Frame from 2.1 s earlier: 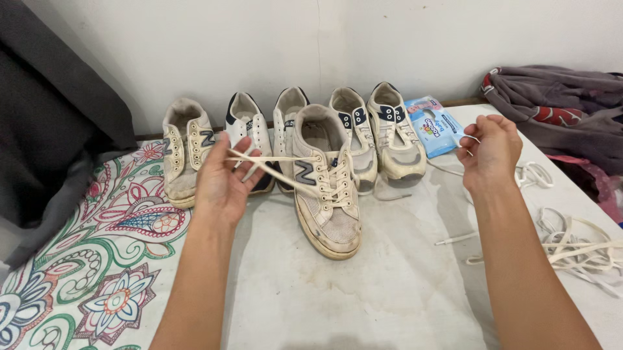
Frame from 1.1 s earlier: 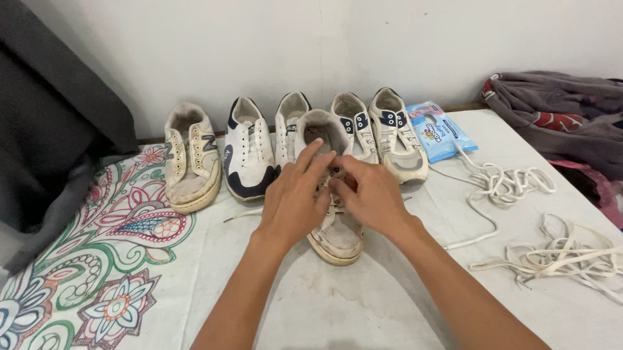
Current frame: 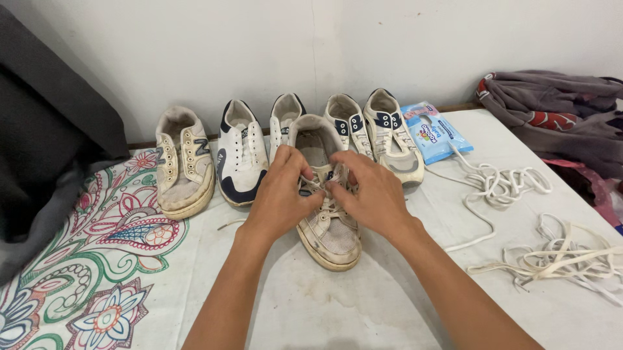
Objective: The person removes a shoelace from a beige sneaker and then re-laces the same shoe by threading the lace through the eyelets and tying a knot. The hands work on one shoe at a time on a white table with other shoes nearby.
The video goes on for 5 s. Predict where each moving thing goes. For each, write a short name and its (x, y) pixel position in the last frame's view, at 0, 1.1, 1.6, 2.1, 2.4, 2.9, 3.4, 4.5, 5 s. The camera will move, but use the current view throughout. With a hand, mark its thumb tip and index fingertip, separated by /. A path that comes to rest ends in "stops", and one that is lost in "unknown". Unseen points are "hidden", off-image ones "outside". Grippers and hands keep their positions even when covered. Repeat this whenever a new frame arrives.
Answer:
cream shoelace: (326, 198) (328, 196) (327, 194) (332, 190) (336, 184) (351, 171) (352, 171) (359, 185) (335, 192)
right hand: (331, 187)/(336, 163) (330, 176)/(340, 170) (337, 184)/(338, 177) (333, 193)/(345, 182) (342, 194)/(364, 180) (389, 137)/(396, 141) (394, 128)/(390, 137) (407, 138)/(398, 138) (336, 191)/(346, 193)

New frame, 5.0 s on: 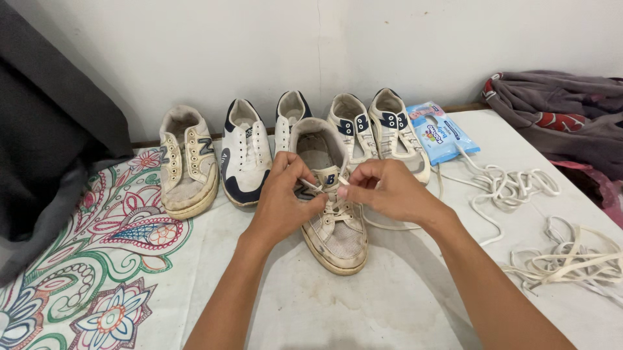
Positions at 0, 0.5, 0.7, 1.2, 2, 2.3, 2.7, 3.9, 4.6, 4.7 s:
cream shoelace: (341, 194) (334, 203) (326, 200) (320, 193) (318, 194) (322, 198) (319, 195) (311, 205) (310, 206) (320, 202)
left hand: (323, 201)/(308, 184) (322, 202)/(312, 179) (321, 200)/(313, 178) (322, 203)/(309, 182) (321, 204)/(312, 182) (323, 204)/(314, 181) (324, 206)/(315, 180) (322, 210)/(314, 179) (324, 196)/(319, 174) (322, 193)/(320, 175)
right hand: (342, 194)/(352, 196) (342, 193)/(331, 175) (328, 199)/(320, 185) (323, 195)/(326, 192) (322, 203)/(323, 197) (322, 218)/(329, 206) (321, 202)/(324, 203) (322, 227)/(307, 235) (326, 234)/(308, 240) (330, 195)/(329, 192)

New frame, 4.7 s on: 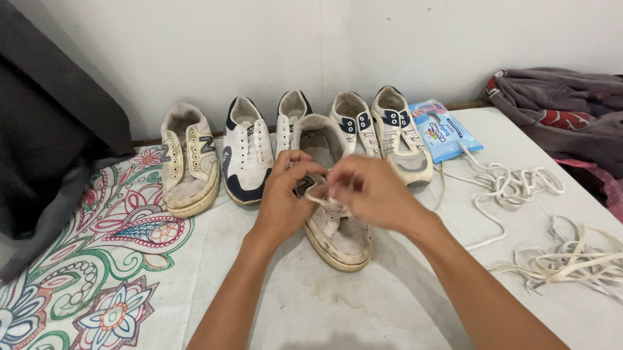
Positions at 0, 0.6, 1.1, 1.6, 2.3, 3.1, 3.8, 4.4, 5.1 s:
cream shoelace: (323, 199) (335, 197) (313, 194) (314, 202) (318, 197) (313, 217) (307, 209) (332, 199) (337, 198)
left hand: (325, 191)/(323, 172) (322, 188)/(310, 184) (309, 196)/(307, 188) (314, 194)/(310, 180) (320, 206)/(319, 177) (318, 187)/(314, 183) (306, 193)/(297, 191) (299, 241)/(315, 210) (328, 189)/(328, 163)
right hand: (333, 192)/(332, 190) (406, 123)/(399, 120) (316, 185)/(316, 190) (311, 195)/(324, 202) (308, 220)/(311, 227) (316, 213)/(323, 215) (352, 179)/(357, 175) (351, 179)/(358, 189) (349, 175)/(352, 172)

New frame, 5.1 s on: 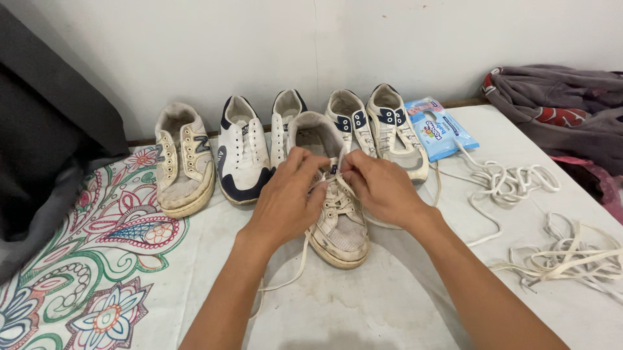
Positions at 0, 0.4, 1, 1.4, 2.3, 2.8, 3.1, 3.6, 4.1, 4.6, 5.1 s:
cream shoelace: (333, 197) (334, 194) (331, 192) (346, 187) (351, 180) (351, 179) (357, 183) (348, 185) (322, 194) (338, 197) (340, 183)
left hand: (324, 188)/(324, 163) (333, 206)/(315, 179) (334, 213)/(314, 181) stops
right hand: (345, 174)/(348, 172) (349, 180)/(348, 177) (337, 189)/(336, 182) (355, 195)/(374, 182) (386, 172)/(388, 148) (373, 163)/(381, 167) (438, 124)/(440, 129) (386, 153)/(384, 140) (330, 193)/(322, 186) (351, 203)/(368, 206) (350, 161)/(346, 150)

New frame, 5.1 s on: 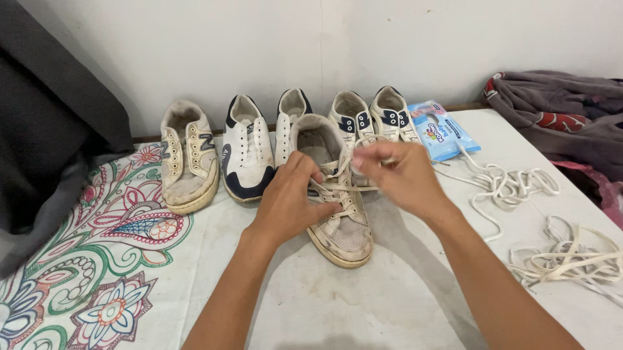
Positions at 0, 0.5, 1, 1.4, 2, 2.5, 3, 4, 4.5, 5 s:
left hand: (336, 211)/(315, 182) (338, 211)/(314, 184) (339, 212)/(314, 185) (337, 212)/(314, 185) (341, 210)/(328, 176) (340, 210)/(337, 180) (339, 210)/(335, 171) (322, 165)/(318, 165) (330, 172)/(320, 161) (328, 200)/(336, 180)
right hand: (354, 160)/(350, 150) (340, 191)/(345, 185) (354, 183)/(353, 187) (347, 194)/(347, 190) (347, 193)/(347, 184) (347, 193)/(345, 190) (353, 190)/(349, 182) (358, 177)/(360, 172) (367, 178)/(361, 176) (351, 192)/(354, 186)

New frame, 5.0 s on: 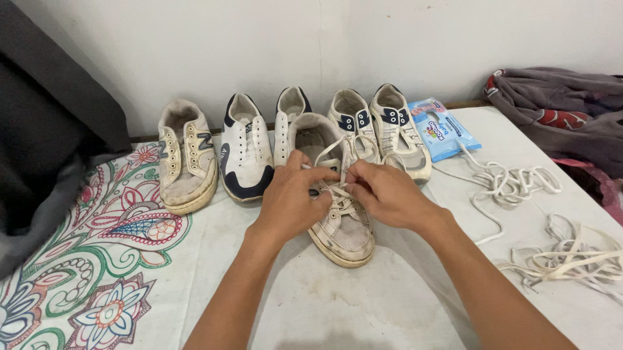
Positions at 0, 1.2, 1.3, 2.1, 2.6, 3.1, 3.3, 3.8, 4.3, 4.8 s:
cream shoelace: (342, 183) (346, 184) (347, 184) (351, 179) (359, 172) (354, 174) (355, 173) (360, 181) (374, 179) (381, 187)
left hand: (327, 199)/(335, 178) (342, 217)/(338, 174) stops
right hand: (350, 190)/(353, 184) (353, 193)/(357, 181) (352, 191)/(356, 185) (354, 186)/(359, 165) (379, 152)/(378, 152) (347, 186)/(352, 183) (360, 171)/(358, 170) (363, 184)/(363, 178) (384, 153)/(385, 151) (420, 140)/(424, 111)

